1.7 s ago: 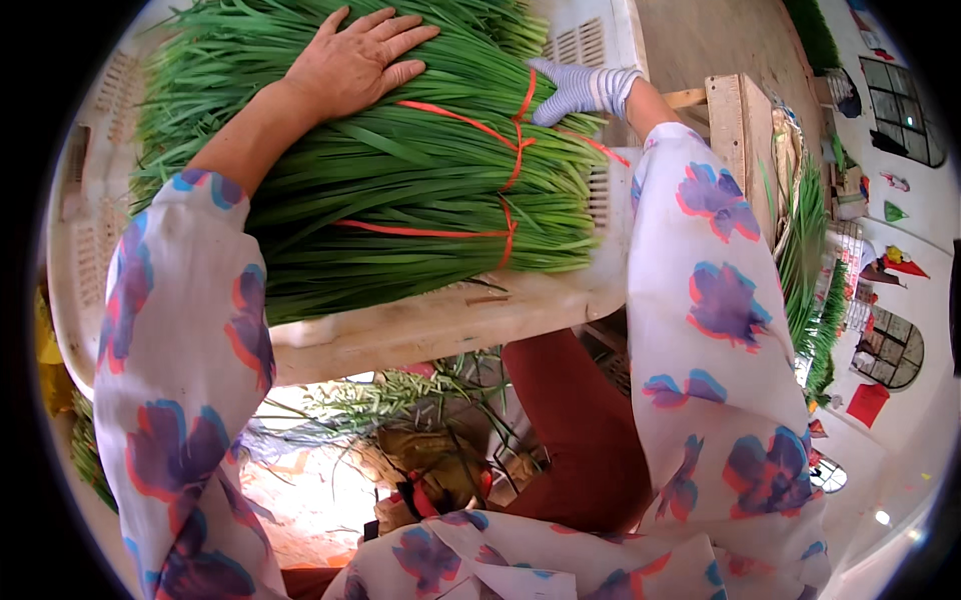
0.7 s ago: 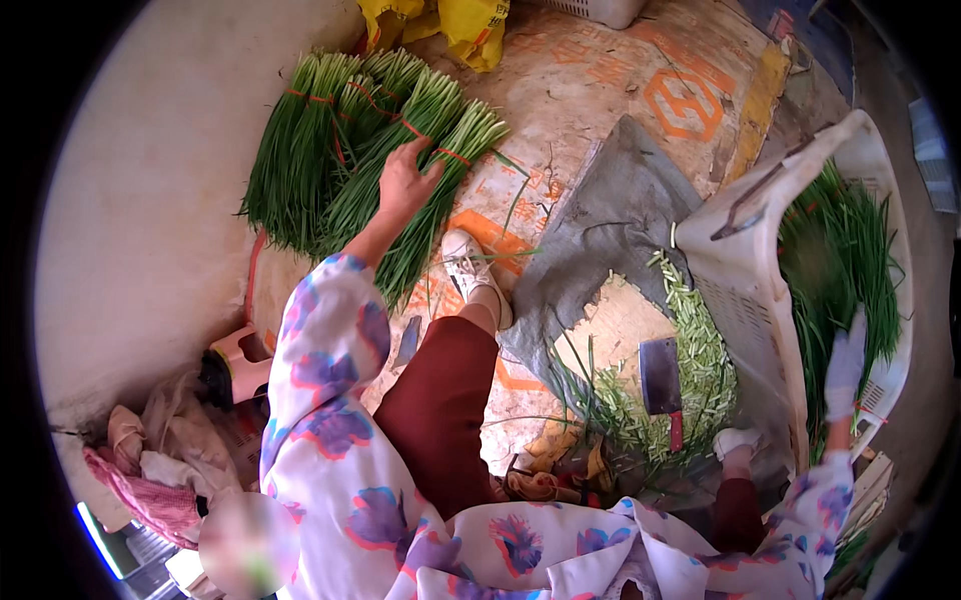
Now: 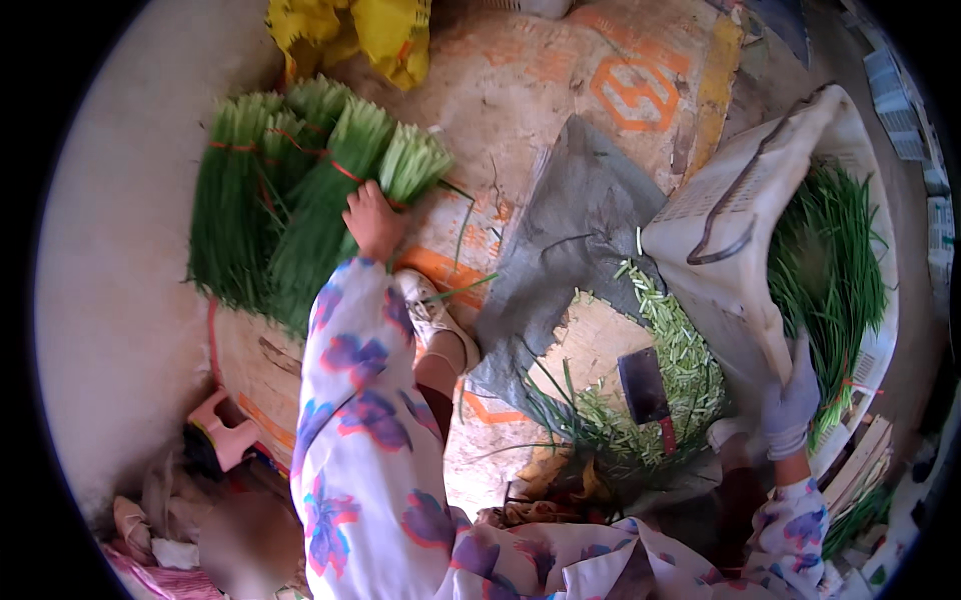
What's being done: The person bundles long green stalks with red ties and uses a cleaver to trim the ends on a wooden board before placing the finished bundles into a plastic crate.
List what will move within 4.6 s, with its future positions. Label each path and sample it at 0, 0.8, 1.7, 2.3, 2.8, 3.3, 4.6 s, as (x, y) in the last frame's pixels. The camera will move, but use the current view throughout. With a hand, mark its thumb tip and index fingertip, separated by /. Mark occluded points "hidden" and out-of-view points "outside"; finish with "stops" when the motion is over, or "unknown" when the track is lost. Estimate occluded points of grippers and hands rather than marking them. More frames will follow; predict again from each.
bundle of green stalks with red tie: (383, 210) hidden outside outside outside outside outside
right hand: (774, 374)/(805, 328) outside outside outside/(763, 599) outside unknown

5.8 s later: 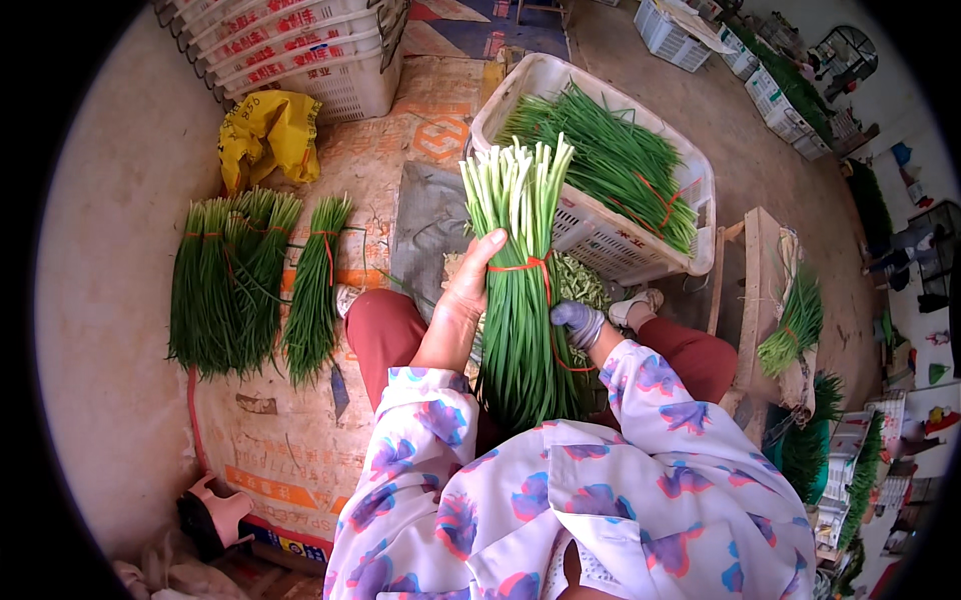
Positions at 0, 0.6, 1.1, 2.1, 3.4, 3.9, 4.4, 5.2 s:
left hand: (493, 230)/(518, 220) (513, 235)/(523, 214) (528, 247)/(523, 207) (526, 247)/(523, 209) (538, 254)/(519, 207) (536, 259)/(510, 205) (543, 275)/(527, 216) (551, 284)/(528, 217)
right hand: (552, 319)/(516, 305) (535, 205)/(553, 159) (558, 206)/(572, 181) (559, 211)/(566, 202) (567, 233)/(558, 222) (586, 238)/(598, 210) (583, 230)/(599, 218) (595, 249)/(607, 222)

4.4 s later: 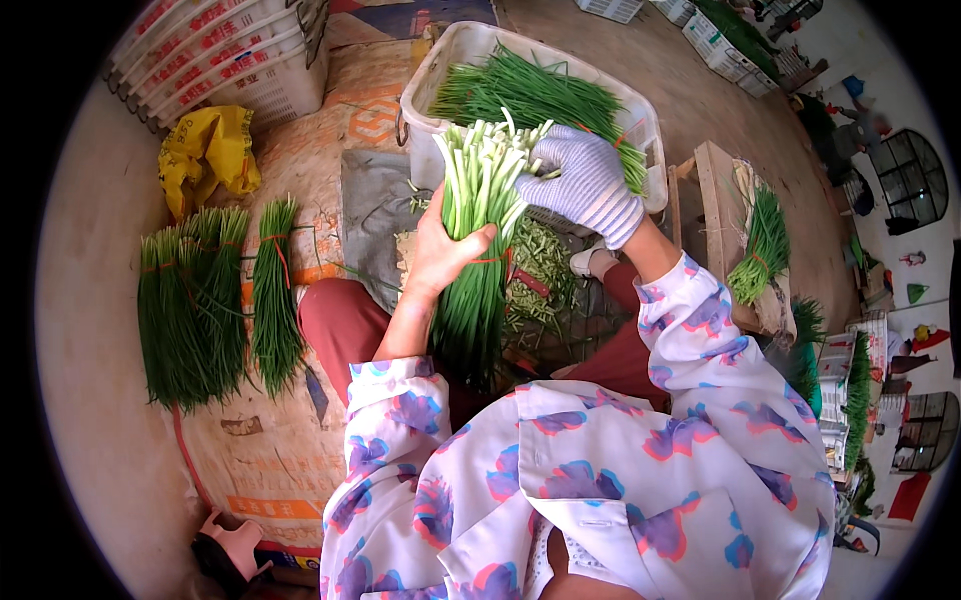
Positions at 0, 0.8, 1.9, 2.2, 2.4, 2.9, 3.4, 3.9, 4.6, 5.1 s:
bundle of green stalks with red tie: (476, 262) (481, 254) (491, 258) (492, 263) (472, 273) (415, 305) (405, 304) stops
cleaver with red handle: (526, 279) (526, 279) (526, 279) (526, 279) (526, 279) (526, 279) (488, 235) (481, 192) (461, 210) (467, 206)
left hand: (490, 231)/(465, 175) (500, 239)/(466, 176) (509, 252)/(472, 193) (506, 258)/(471, 198) (502, 267)/(465, 209) (438, 291)/(412, 270) (462, 297)/(423, 255) (446, 290)/(431, 271) (450, 288)/(429, 272) (440, 306)/(411, 266)
right hand: (522, 178)/(538, 164) (540, 196)/(548, 168) (550, 193)/(559, 184) (596, 159)/(590, 179) (570, 186)/(567, 177) (469, 373)/(464, 369) (533, 300)/(534, 282) (497, 274)/(501, 278) (487, 298)/(495, 301) (487, 293)/(493, 298)

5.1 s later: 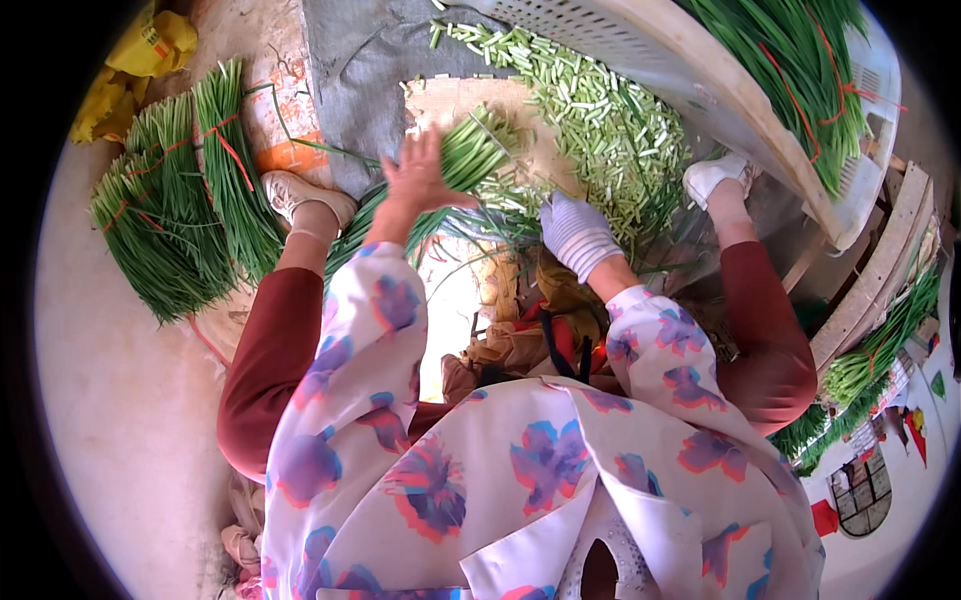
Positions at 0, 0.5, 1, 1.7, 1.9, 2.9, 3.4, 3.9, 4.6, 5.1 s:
bundle of green stalks with red tie: (417, 198) (415, 194) (412, 198) (416, 187) (417, 179) (411, 184) (409, 198) (342, 516) (379, 464) (451, 491)
cleaver with red handle: (529, 168) (540, 158) (508, 156) (539, 144) (543, 138) (496, 130) (581, 148) (598, 178) (628, 233) (628, 233)
left hand: (473, 199)/(434, 126) (489, 173)/(455, 134) (487, 171)/(459, 130) (483, 172)/(461, 132) (484, 172)/(460, 130) (483, 170)/(456, 129) (473, 177)/(441, 130) (187, 558)/(88, 394) (321, 503)/(298, 400) (469, 498)/(432, 409)
right hand: (548, 208)/(557, 209) (547, 202)/(558, 206) (552, 211)/(558, 208) (533, 190)/(535, 192) (533, 189)/(533, 191) (531, 174)/(531, 175) (600, 213)/(631, 168) (495, 517)/(436, 446) (661, 358)/(675, 314) (460, 579)/(443, 590)

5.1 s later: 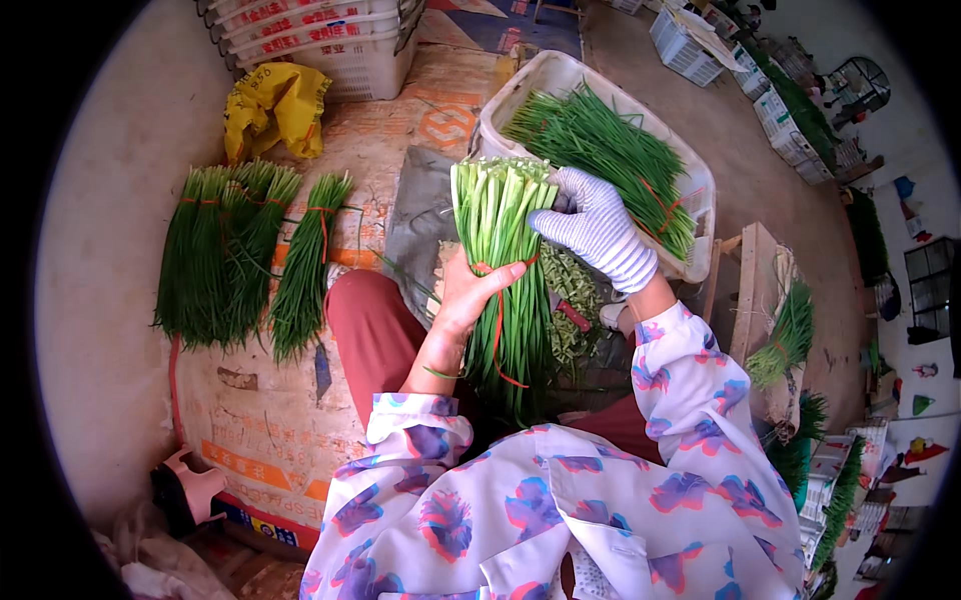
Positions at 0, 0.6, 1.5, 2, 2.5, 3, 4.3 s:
bundle of green stalks with red tie: (508, 277) (513, 294) (497, 232) (603, 138) (658, 205) (643, 232) (449, 351)
cleaver with red handle: (565, 309) (565, 309) (565, 309) (565, 309) (565, 309) (565, 309) (532, 306)
left hand: (520, 266)/(508, 233) (546, 275)/(508, 237) (554, 234)/(490, 185) (631, 143)/(618, 98) (662, 220)/(654, 158) (668, 248)/(645, 176) (445, 326)/(463, 342)
right hand: (534, 218)/(535, 195) (536, 224)/(545, 207) (522, 351)/(539, 288) (692, 281)/(697, 260) (740, 214)/(744, 194) (751, 173)/(762, 158) (569, 322)/(568, 304)

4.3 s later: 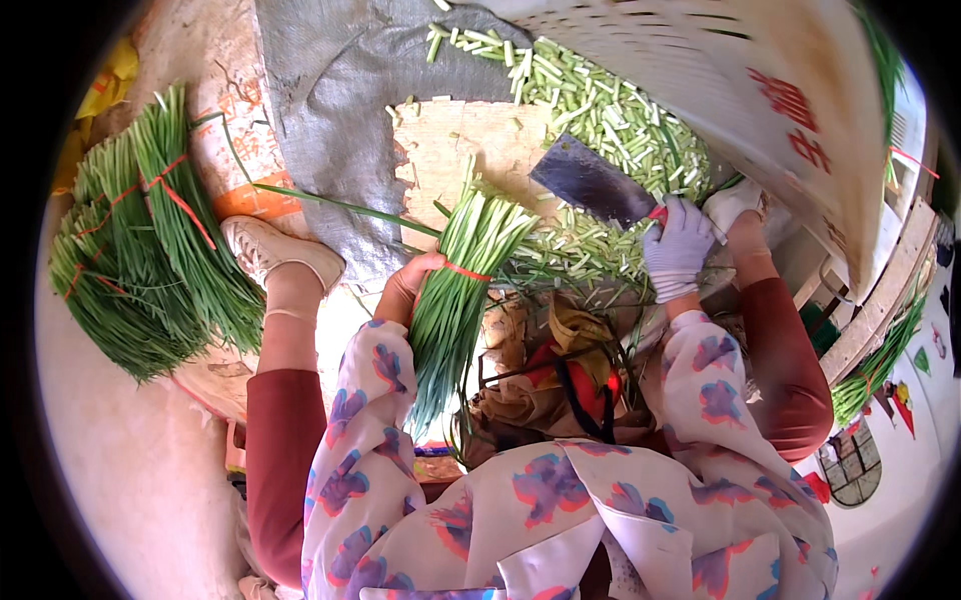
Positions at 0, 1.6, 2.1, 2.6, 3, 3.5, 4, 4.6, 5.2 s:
bundle of green stalks with red tie: (458, 292) (514, 352) (683, 529) outside hidden hidden hidden hidden hidden
cleaver with red handle: (598, 183) (634, 223) (634, 223) (634, 223) (634, 223) (634, 223) (634, 223) hidden hidden
left hand: (443, 252)/(478, 254) (470, 324)/(514, 281) outside/(577, 577) outside unknown
right hand: (657, 227)/(661, 197) (581, 346)/(611, 239) (624, 530)/(654, 511) (654, 581)/(612, 564) (761, 402)/(776, 332) (863, 310)/(873, 266) (869, 293)/(880, 255) unknown

